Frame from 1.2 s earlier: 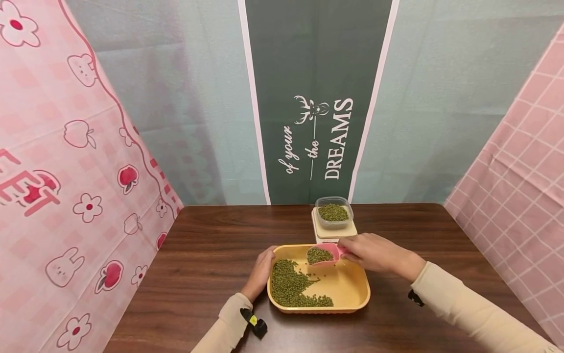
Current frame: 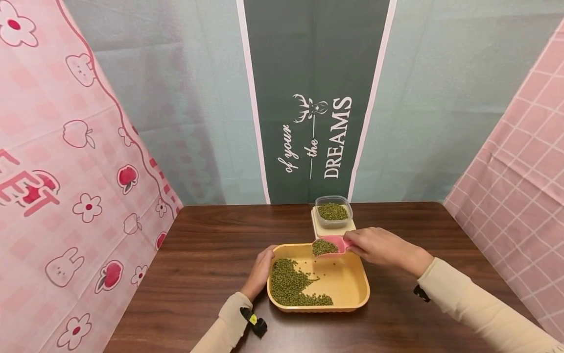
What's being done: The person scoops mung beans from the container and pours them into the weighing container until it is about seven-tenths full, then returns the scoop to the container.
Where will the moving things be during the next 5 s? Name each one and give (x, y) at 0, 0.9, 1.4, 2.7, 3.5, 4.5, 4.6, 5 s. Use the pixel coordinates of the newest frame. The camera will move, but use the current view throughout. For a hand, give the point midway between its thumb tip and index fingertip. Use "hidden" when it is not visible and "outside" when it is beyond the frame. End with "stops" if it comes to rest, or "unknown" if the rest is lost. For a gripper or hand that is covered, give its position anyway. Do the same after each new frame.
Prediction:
pink plastic scoop: (330, 246) (335, 234) (337, 229) (345, 213) (348, 208) stops
right hand: (357, 252) (362, 241) (364, 235) (371, 220) (373, 216) (372, 212) stops

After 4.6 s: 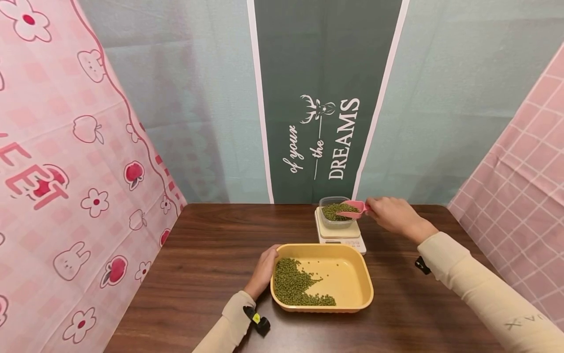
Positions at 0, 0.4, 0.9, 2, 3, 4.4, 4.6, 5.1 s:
pink plastic scoop: (352, 209) (353, 209) (354, 207) (355, 202) (341, 217) (310, 257) stops
right hand: (378, 213) (377, 212) (377, 208) (378, 203) (365, 219) (331, 259) (329, 261) (328, 266)

